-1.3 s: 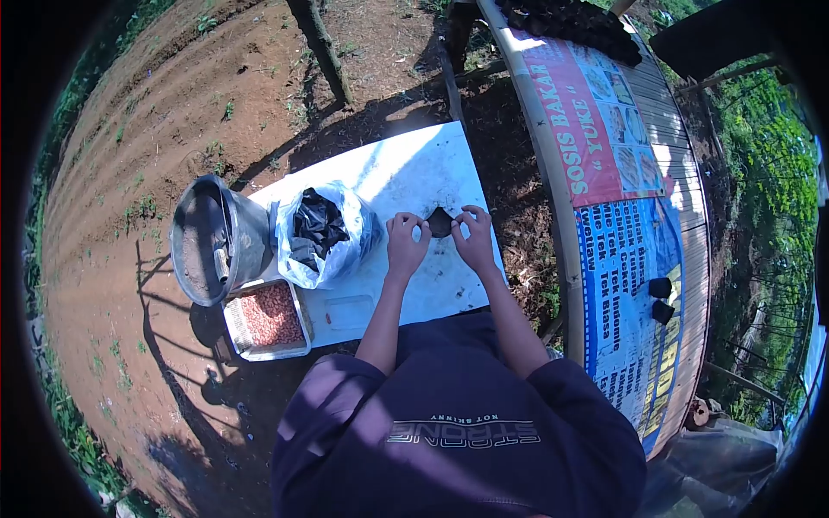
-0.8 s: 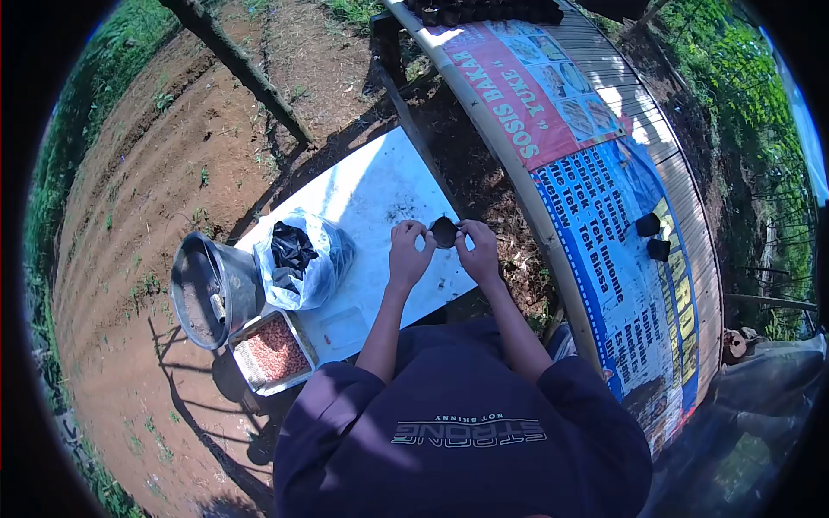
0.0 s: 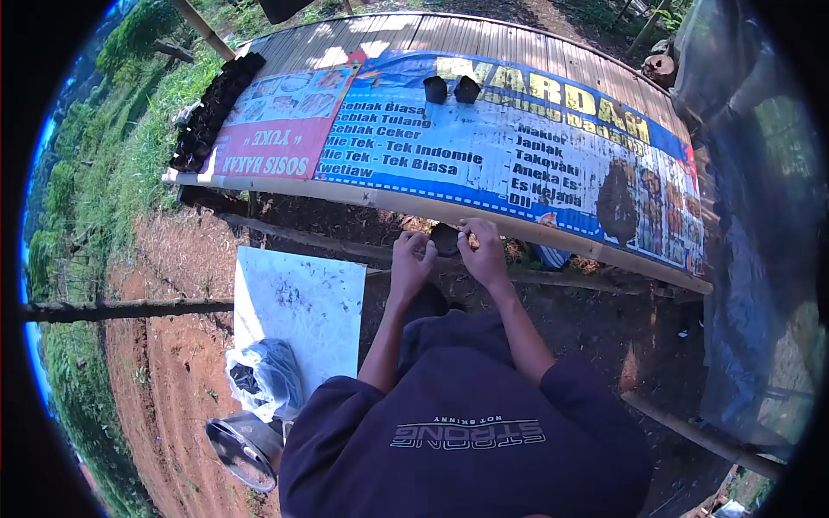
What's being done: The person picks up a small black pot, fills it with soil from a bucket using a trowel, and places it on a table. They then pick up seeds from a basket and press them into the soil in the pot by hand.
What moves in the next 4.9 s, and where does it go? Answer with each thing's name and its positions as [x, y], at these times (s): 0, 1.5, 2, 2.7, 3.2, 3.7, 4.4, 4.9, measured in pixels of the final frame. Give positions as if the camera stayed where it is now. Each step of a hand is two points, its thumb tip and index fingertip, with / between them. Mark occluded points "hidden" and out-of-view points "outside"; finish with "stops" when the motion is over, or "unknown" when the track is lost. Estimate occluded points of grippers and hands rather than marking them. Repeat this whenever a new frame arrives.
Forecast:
small black soil-filled pot: [446, 240] [500, 116] [497, 92] [494, 90] [495, 94] [491, 93] stops
left hand: [431, 244]/[428, 242] [491, 113]/[485, 117] [487, 91]/[483, 92] [485, 92]/[481, 85] [484, 104]/[483, 85] [480, 103]/[481, 81] [477, 103]/[477, 81] [460, 104]/[455, 70]
right hand: [462, 234]/[464, 231] [511, 116]/[513, 122] [508, 93]/[509, 98] [505, 91]/[508, 96] [500, 107]/[505, 91] [494, 107]/[502, 87] [489, 107]/[494, 88] [485, 109]/[491, 87]

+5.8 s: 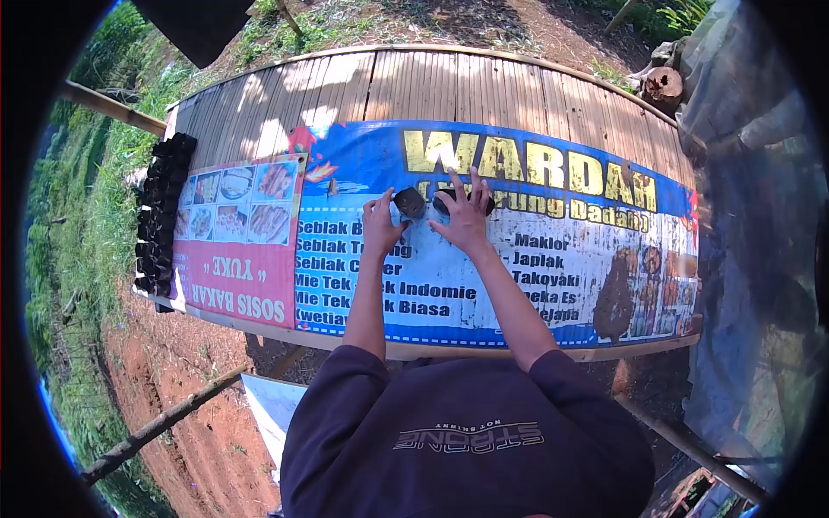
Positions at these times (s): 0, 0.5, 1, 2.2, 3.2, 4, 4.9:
left hand: [408, 226]/[392, 186] [414, 219]/[405, 192] [408, 223]/[396, 198] [414, 399]/[411, 391] outside [320, 517]/[317, 516] [309, 511]/[304, 511]
right hand: [431, 222]/[438, 197] [426, 218]/[429, 195] [445, 223]/[454, 192] [443, 380]/[438, 371] [375, 517]/[372, 517] [318, 504]/[316, 505] [297, 490]/[295, 489]

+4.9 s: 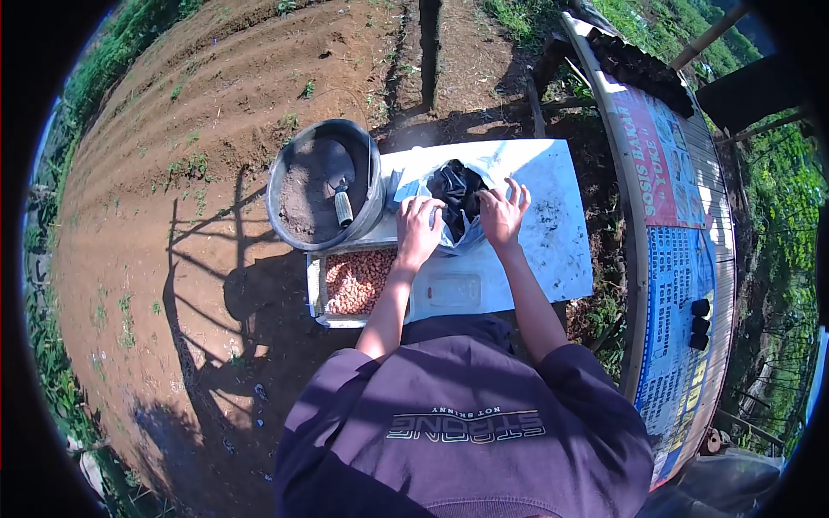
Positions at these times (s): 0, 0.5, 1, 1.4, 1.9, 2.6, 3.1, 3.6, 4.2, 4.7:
left hand: [438, 212]/[440, 204] [422, 216]/[425, 197] [428, 205]/[423, 196] [431, 202]/[426, 195] [426, 206]/[421, 182] [437, 191]/[430, 194] [442, 194]/[433, 196] [434, 198]/[426, 194] [436, 197]/[433, 186] [428, 195]/[417, 195]
right hand: [484, 200]/[480, 194] [470, 195]/[468, 188] [459, 193]/[470, 178] [470, 207]/[471, 190] [465, 204]/[462, 188] [456, 197]/[468, 182] [448, 200]/[466, 178] [460, 204]/[464, 186] [463, 203]/[461, 181] [460, 208]/[468, 182]

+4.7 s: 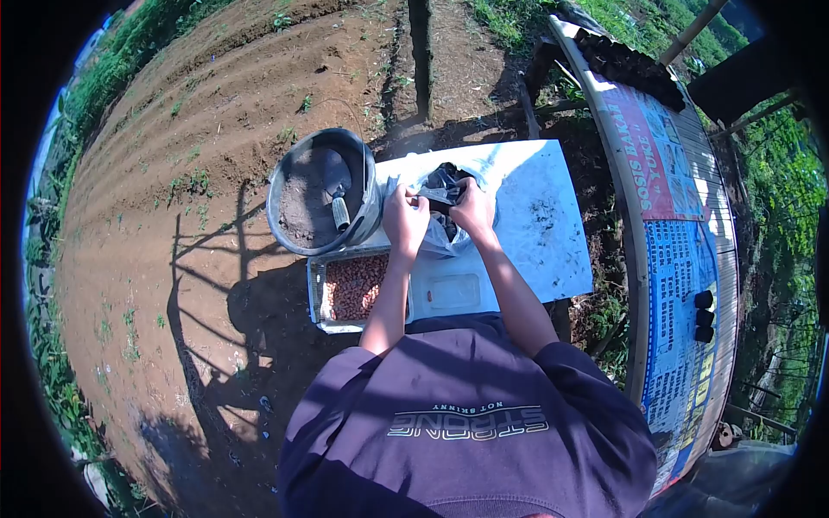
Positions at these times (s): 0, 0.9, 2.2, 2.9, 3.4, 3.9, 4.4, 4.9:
small black polybag pot: [439, 199] [440, 232] [289, 224] [297, 226] [298, 221] [290, 203] [292, 195] [277, 200]
metal garden trowel: [337, 192] [337, 192] [337, 192] [337, 192] [337, 192] [337, 188] [343, 173] [333, 189]
left hand: [421, 197]/[411, 197] [426, 233]/[414, 236] [276, 241]/[266, 245] [288, 230]/[282, 235] [284, 220]/[279, 225] [281, 207]/[277, 212] [284, 200]/[279, 205] [268, 205]/[265, 211]
right hand: [454, 209]/[461, 184] [448, 225]/[456, 210] [297, 219]/[306, 219] [307, 226]/[316, 226] [311, 215]/[319, 210] [336, 213]/[345, 201] [344, 183]/[342, 168] [339, 196]/[328, 182]

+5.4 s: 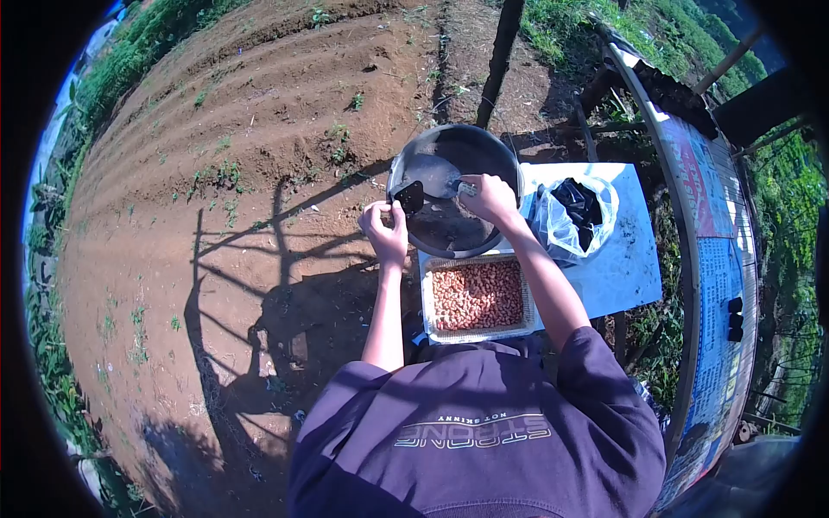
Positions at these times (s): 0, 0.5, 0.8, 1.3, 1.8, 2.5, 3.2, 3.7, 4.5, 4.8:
small black polybag pot: [409, 198] [419, 197] [418, 194] [410, 193] [428, 202] [434, 200] [439, 189] [457, 177] stops
metal garden trowel: [444, 181] [471, 196] [460, 183] [444, 217] [463, 187] [489, 185] [488, 179] [508, 167] [507, 189] [506, 187]
left hand: [396, 204]/[391, 209] [411, 201]/[404, 206] [408, 199]/[401, 204] [395, 199]/[389, 204] [414, 209]/[408, 213] [424, 205]/[417, 209] [430, 194]/[422, 200] [447, 180]/[438, 186] [455, 185]/[445, 191] [454, 185]/[444, 190]
right hand: [461, 195]/[463, 181] [488, 206]/[495, 200] [479, 201]/[489, 188] [462, 226]/[469, 216] [474, 198]/[487, 192] [501, 189]/[510, 185] [504, 191]/[514, 181] [535, 179]/[546, 163] [534, 191]/[537, 171] [528, 187]/[536, 167]

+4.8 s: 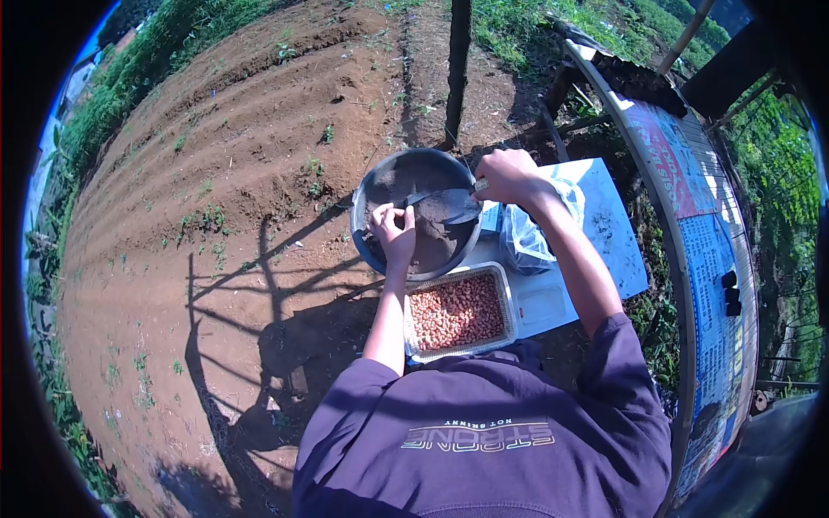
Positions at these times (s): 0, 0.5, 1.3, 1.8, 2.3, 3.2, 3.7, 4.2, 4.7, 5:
small black polybag pot: [418, 205] [411, 203] [410, 209] [403, 209] [402, 211] [405, 206] [419, 208] [402, 211] [399, 217] [400, 217]
metal garden trowel: [457, 205] [457, 186] [438, 212] [445, 190] [447, 193] [452, 189] [452, 180] [434, 202] [421, 187] [421, 187]
left hand: [412, 210]/[403, 216] [400, 207]/[393, 213] [396, 213]/[392, 210] [397, 218]/[395, 208] [400, 219]/[392, 205] [397, 202]/[396, 189] [407, 207]/[414, 202] [391, 230]/[392, 224] [388, 237]/[392, 228] [391, 236]/[390, 230]
right hand: [477, 202]/[485, 181] [480, 184]/[494, 169] [442, 218]/[453, 213] [460, 200]/[471, 191] [475, 197]/[479, 179] [481, 191]/[486, 175] [470, 188]/[480, 180] [444, 214]/[454, 206] [415, 214]/[404, 207] [415, 220]/[409, 216]

